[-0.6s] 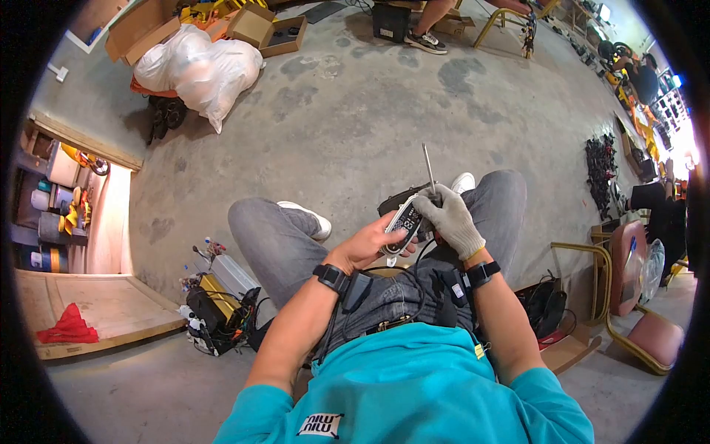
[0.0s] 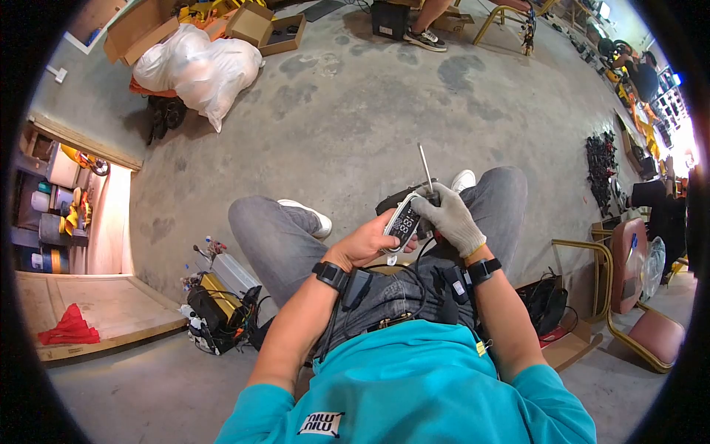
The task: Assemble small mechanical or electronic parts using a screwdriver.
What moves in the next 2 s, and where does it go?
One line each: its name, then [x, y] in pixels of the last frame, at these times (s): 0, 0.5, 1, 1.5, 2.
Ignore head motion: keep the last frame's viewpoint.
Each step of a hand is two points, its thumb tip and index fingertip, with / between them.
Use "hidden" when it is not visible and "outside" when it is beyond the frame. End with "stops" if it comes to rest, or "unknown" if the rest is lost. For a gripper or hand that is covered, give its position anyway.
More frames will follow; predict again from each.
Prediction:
oval digital display module with white rim: [403, 224] [381, 209] [379, 203] [393, 209] [392, 209]
screwdriver with red and black handle: [430, 191] [472, 184] [449, 189] [434, 193] [431, 195]
black oval plastic cover: [399, 200] [441, 182] [410, 205] [399, 218] [404, 217]
left hand: [402, 237]/[412, 216] [381, 211]/[386, 203] [363, 194]/[382, 194] [378, 200]/[405, 212] [400, 225]/[404, 211]
right hand: [412, 204]/[415, 199] [453, 181]/[456, 179] [433, 194]/[430, 184] [419, 204]/[413, 196] [417, 206]/[414, 195]

